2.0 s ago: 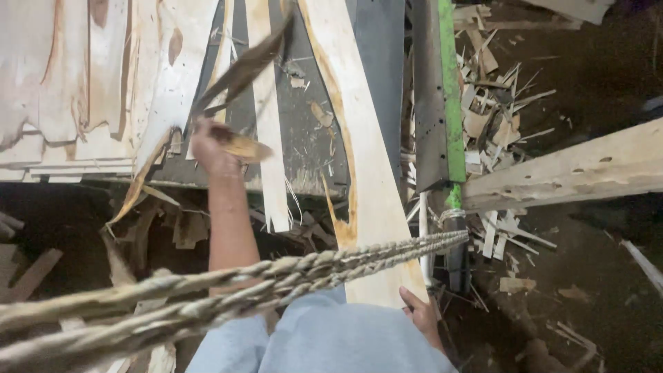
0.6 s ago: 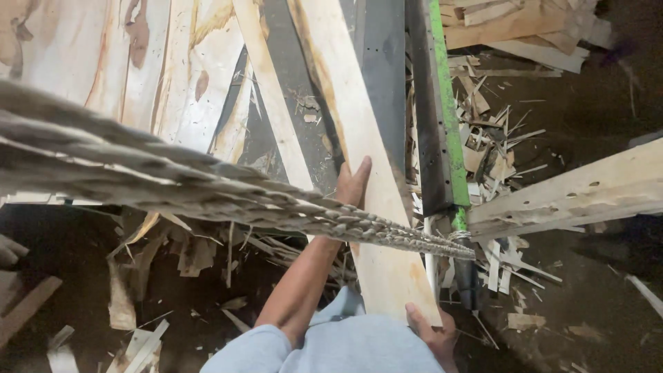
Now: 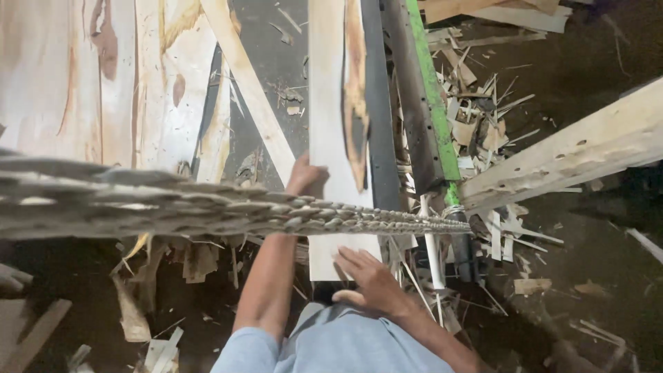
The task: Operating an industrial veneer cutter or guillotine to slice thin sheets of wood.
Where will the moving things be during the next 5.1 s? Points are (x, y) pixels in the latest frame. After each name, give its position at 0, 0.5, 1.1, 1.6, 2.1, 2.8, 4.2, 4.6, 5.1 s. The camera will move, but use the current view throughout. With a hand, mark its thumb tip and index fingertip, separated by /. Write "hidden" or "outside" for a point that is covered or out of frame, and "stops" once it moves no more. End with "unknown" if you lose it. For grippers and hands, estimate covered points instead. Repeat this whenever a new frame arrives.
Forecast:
long pale veneer sheet: (334, 135) (276, 169) (271, 180) (268, 178) (292, 172) (299, 156) (384, 203) (380, 208) (386, 194)
green cutter blade arm with black handle: (430, 109) (430, 109) (430, 109) (430, 109) (441, 105) (431, 63) (567, 190) (536, 202) (483, 201)
ragged brown bark-edged veneer strip: (355, 98) (329, 144) (326, 138) (388, 147) (400, 144) (396, 138) (405, 92) (405, 114) (404, 116)
left hand: (326, 170)/(326, 156) (250, 230)/(256, 211) (245, 261)/(251, 238) (236, 253)/(246, 248) (263, 252)/(266, 243) (244, 247)/(242, 233) (386, 261)/(379, 248) (380, 268)/(374, 256) (386, 262)/(379, 249)
right hand: (336, 299)/(335, 258) (327, 226)/(336, 224) (300, 219)/(307, 213) (426, 216)/(418, 223) (480, 215)/(463, 214) (479, 255)/(481, 223) (468, 252)/(474, 221) (460, 249)/(467, 218) (449, 259)/(463, 233)

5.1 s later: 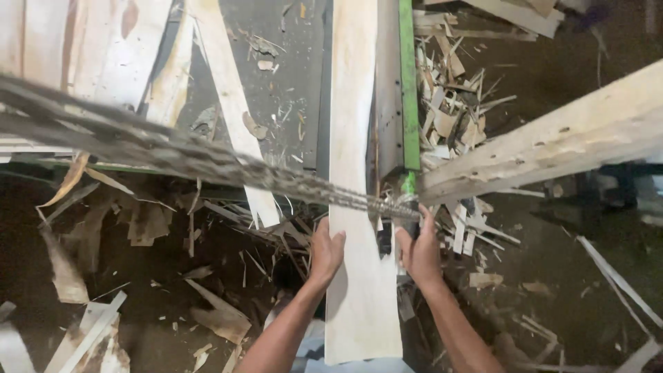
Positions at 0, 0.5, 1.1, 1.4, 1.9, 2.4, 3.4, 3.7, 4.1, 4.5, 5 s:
long pale veneer sheet: (350, 166) (344, 155) (344, 142) (344, 129) (331, 139) (313, 137) (279, 123) (262, 130) (317, 128) (324, 121) (324, 124)
green cutter blade arm with black handle: (401, 98) (416, 88) (414, 94) (401, 97) (389, 111) (417, 104) (394, 114) (408, 116) (414, 112) (409, 97) (408, 97)
left hand: (341, 233)/(337, 220) (340, 237)/(334, 233) (335, 179)/(326, 171) (334, 172)/(330, 162) (315, 203)/(314, 193) (294, 206)/(296, 195) (267, 197)/(264, 187) (262, 207)/(258, 196) (309, 172)/(284, 158) (301, 224)/(296, 212) (307, 223)/(307, 211)
right hand: (401, 233)/(418, 210) (418, 217)/(438, 185) (407, 227)/(429, 199) (393, 231)/(416, 206) (371, 242)/(389, 225) (407, 242)/(428, 218) (384, 231)/(380, 243) (387, 244)/(398, 236) (398, 230)/(407, 222) (398, 228)/(400, 217) (360, 259)/(372, 247)

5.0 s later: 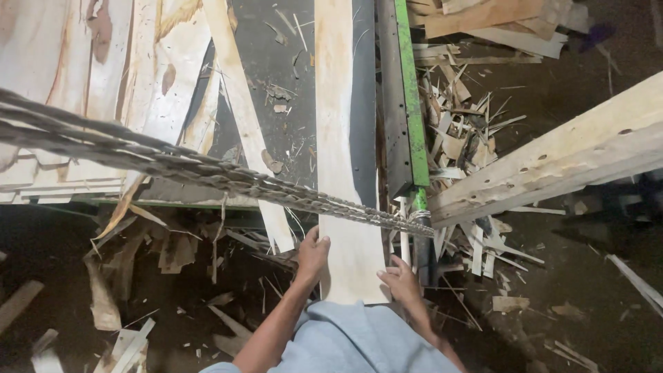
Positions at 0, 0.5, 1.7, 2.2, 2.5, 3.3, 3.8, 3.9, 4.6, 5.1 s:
long pale veneer sheet: (335, 145) (352, 146) (353, 136) (361, 139) (361, 138) (360, 144) (360, 144) (358, 141) (360, 146) (355, 147)
green cutter blade arm with black handle: (408, 114) (408, 114) (404, 99) (401, 104) (401, 106) (394, 110) (393, 113) (390, 114) (380, 125) (372, 121)
left hand: (326, 238)/(325, 227) (339, 239)/(339, 224) (350, 279)/(344, 243) (357, 251)/(353, 216) (359, 244)/(361, 233) (361, 233)/(362, 223) (356, 238)/(349, 209) (355, 235)/(351, 204) (360, 233)/(354, 204) (353, 232)/(346, 204)
right hand: (380, 270)/(391, 258) (389, 270)/(391, 260) (423, 244)/(427, 223) (417, 247)/(422, 230) (420, 249)/(425, 227) (420, 252)/(424, 234) (417, 252)/(421, 225) (414, 252)/(419, 230) (403, 257)/(410, 238) (397, 253)/(411, 226)

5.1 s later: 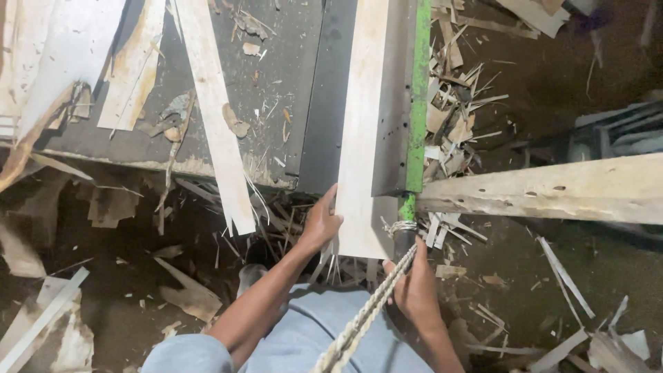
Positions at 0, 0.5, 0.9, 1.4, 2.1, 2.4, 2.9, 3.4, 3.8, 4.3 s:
long pale veneer sheet: (360, 119) (363, 110) (370, 111) (369, 114) (371, 129) (361, 131) (350, 132) (345, 121) (361, 81) (238, 62)
green cutter blade arm with black handle: (407, 114) (411, 104) (424, 103) (400, 112) (406, 134) (422, 148) (521, 153) stops
notched pale veneer offcut with a wide end: hidden hidden hidden hidden hidden (372, 206) (365, 202) (346, 212) (354, 202) (366, 205)
left hand: (338, 218)/(335, 183) (337, 208)/(335, 173) (342, 206)/(344, 171) (355, 206)/(348, 171) (357, 206)/(350, 169) (352, 201)/(343, 165) (339, 201)/(334, 193) (337, 193)/(336, 190) (326, 205)/(323, 200) (255, 199)/(222, 175)
right hand: (387, 261)/(408, 232) (385, 255)/(407, 229) (396, 260)/(419, 233) (384, 253)/(403, 232) (379, 250)/(396, 235) (384, 255)/(402, 236) (357, 214)/(357, 221) (340, 223)/(350, 210) (346, 234)/(353, 226) (339, 230)/(366, 215)

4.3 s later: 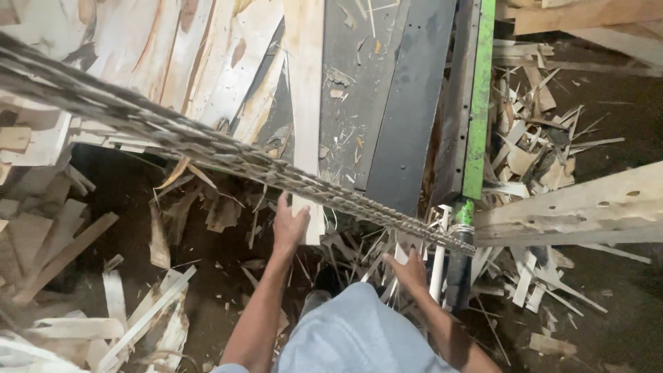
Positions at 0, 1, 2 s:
long pale veneer sheet: (306, 109) (304, 90) (304, 90)
notched pale veneer offcut with a wide end: (412, 233) (496, 191) (388, 124)
left hand: (307, 208)/(285, 189) (393, 218)/(396, 204) (380, 159)/(371, 146)
right hand: (386, 257)/(416, 246) (476, 299)/(478, 281) (471, 217)/(476, 190)

